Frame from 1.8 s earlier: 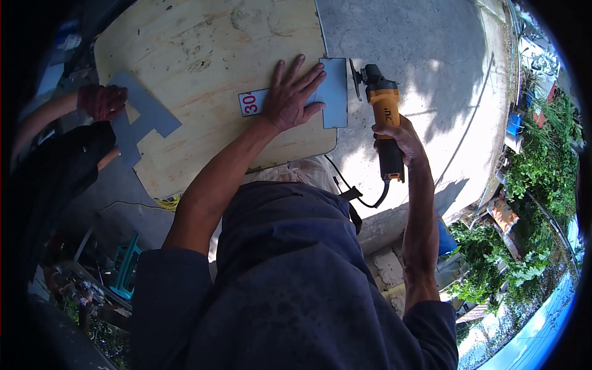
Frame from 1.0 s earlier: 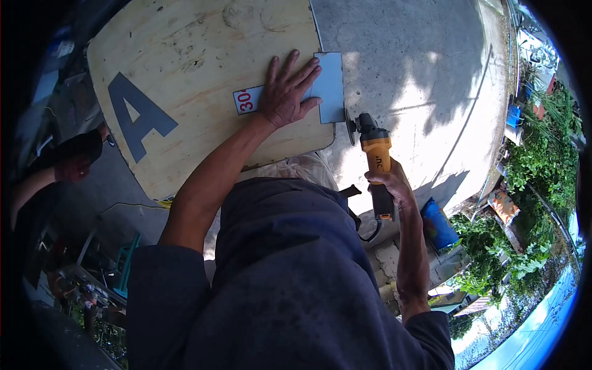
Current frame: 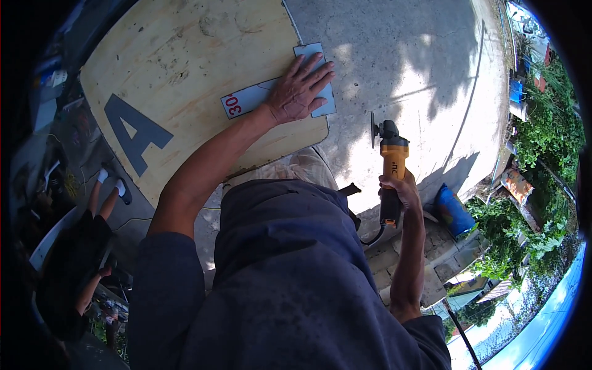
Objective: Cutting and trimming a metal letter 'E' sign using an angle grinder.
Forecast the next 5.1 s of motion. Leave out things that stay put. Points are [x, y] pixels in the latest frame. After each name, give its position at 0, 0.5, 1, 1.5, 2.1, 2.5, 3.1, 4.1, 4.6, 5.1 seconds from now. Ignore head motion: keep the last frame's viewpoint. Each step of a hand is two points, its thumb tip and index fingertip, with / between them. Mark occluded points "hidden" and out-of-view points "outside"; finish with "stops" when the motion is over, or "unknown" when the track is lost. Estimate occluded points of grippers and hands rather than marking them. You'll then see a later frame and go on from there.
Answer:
orange and black angle grinder: [394, 167] [379, 116] [373, 89] [373, 106] [372, 125] [370, 137] [371, 157] [371, 89] [373, 114] [374, 148]
left hand: [326, 100]/[334, 73] [300, 93]/[298, 66] [304, 93]/[303, 67] unknown
right hand: [382, 179]/[386, 171] [365, 133]/[382, 121] [361, 107]/[380, 93] [359, 123]/[379, 111] [358, 141]/[377, 131] [358, 153]/[377, 142] [357, 171]/[375, 160] [356, 109]/[374, 99] [358, 132]/[376, 121] [361, 164]/[378, 153]

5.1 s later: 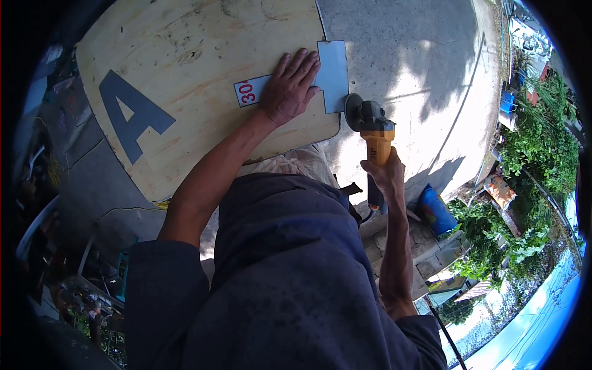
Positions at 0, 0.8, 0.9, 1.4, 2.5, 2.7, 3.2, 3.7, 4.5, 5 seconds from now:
orange and black angle grinder: [378, 148] [387, 97] [387, 101] [383, 149] [390, 165] [389, 166] [384, 148] [381, 130] [386, 133] [382, 138]
T-shaped metal letter with red 304 marking: [301, 83] [301, 83] [301, 82] [299, 83] [300, 81] [299, 69] [299, 61] [302, 64] hidden hidden
right hand: [365, 162]/[380, 152] [376, 107]/[379, 101] [375, 112]/[379, 105] [373, 162]/[376, 151] [384, 172]/[381, 169] [382, 174]/[381, 166] [372, 157]/[376, 148] [370, 141]/[373, 132] [376, 144]/[377, 137] [372, 148]/[375, 140]

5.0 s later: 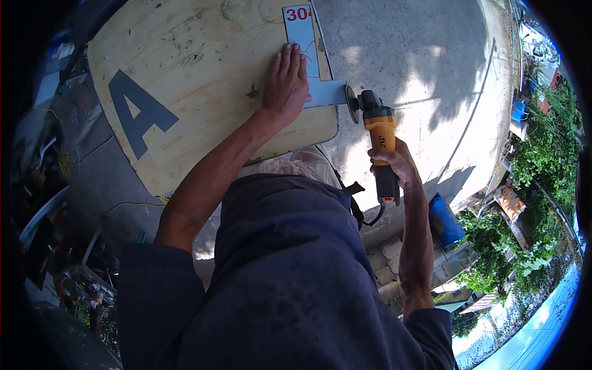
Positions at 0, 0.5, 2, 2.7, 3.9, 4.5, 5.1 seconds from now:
orange and black angle grinder: [382, 141] [384, 158] [381, 131] [380, 130] [380, 156] [380, 133] [379, 148]
right hand: [371, 151]/[375, 143] [372, 170]/[376, 159] [366, 145]/[379, 138] [364, 145]/[380, 138] [365, 168]/[381, 162] [363, 144]/[381, 139] [363, 159]/[382, 153]

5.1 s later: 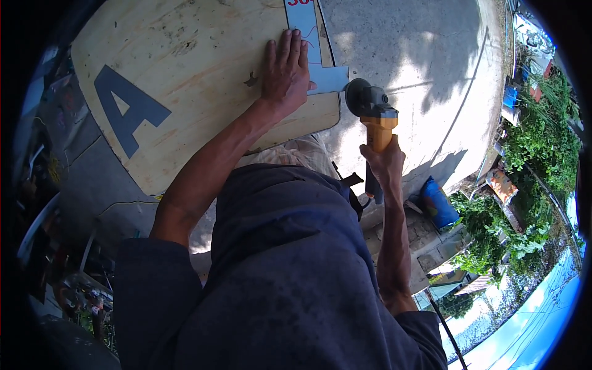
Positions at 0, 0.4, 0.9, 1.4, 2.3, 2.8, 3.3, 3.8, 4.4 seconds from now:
orange and black angle grinder: [379, 135] [379, 142] [388, 118] [387, 135] [386, 123] [386, 135] [386, 147] [386, 120] [383, 132]
right hand: [364, 146]/[382, 140] [366, 152]/[383, 146] [379, 130]/[380, 123] [378, 146]/[379, 139] [377, 133]/[378, 127] [377, 146]/[378, 140] [375, 159]/[378, 150] [369, 134]/[381, 125] [369, 146]/[383, 139]

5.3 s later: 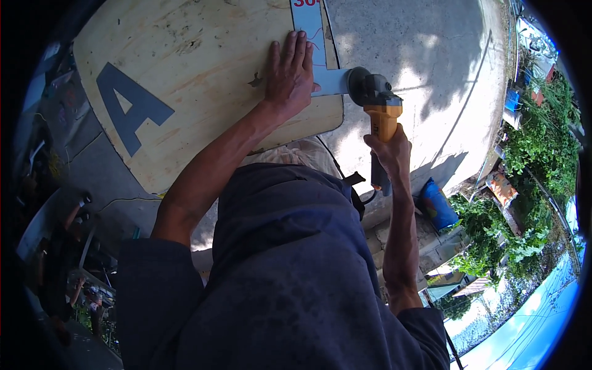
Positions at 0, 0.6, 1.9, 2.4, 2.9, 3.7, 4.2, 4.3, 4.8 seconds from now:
orange and black angle grinder: [383, 124] [382, 140] [389, 155] [390, 151] [389, 149] [385, 151] [392, 150] [395, 148] [401, 122]
T-shaped metal letter with red 304 marking: [310, 54] hidden [302, 58] [304, 55] [308, 55] [317, 48] [314, 42] [325, 36] [331, 52]
right hand: [368, 138]/[383, 131] [367, 152]/[382, 146] [375, 163]/[382, 160] [377, 160]/[383, 156] [377, 158]/[382, 152] [373, 161]/[378, 154] [379, 163]/[387, 152] [381, 163]/[391, 149] [392, 139]/[407, 123]

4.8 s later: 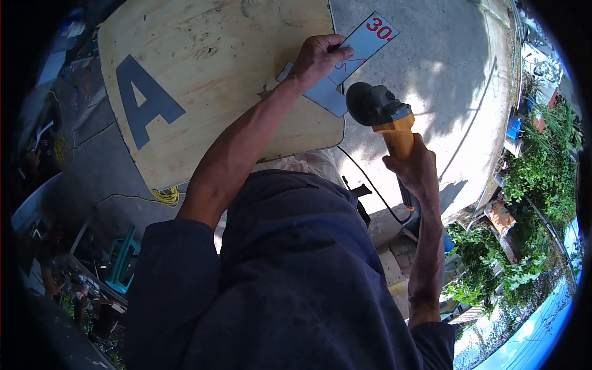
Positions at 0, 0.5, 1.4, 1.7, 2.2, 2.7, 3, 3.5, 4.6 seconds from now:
orange and black angle grinder: [399, 142] [393, 139] [404, 153] [398, 144] [398, 146] [403, 155] [404, 153] [393, 145] [401, 157]
T-shaped metal letter with red 304 marking: [337, 71] [338, 74] [340, 73] [343, 77] stops
left hand: [353, 51]/[356, 50] [361, 57]/[356, 58] [358, 55]/[354, 57] [367, 62]/[365, 61] [375, 68]/[370, 67] [372, 66]/[369, 64] [371, 64]/[367, 62] [374, 69]/[370, 65] [368, 65]/[365, 60]
right hand: [389, 158]/[404, 143] [382, 158]/[400, 142] [394, 169]/[410, 156] [386, 163]/[401, 149] [386, 164]/[399, 151] [392, 170]/[404, 157] [393, 170]/[407, 158] [380, 163]/[394, 151] [389, 172]/[402, 161]

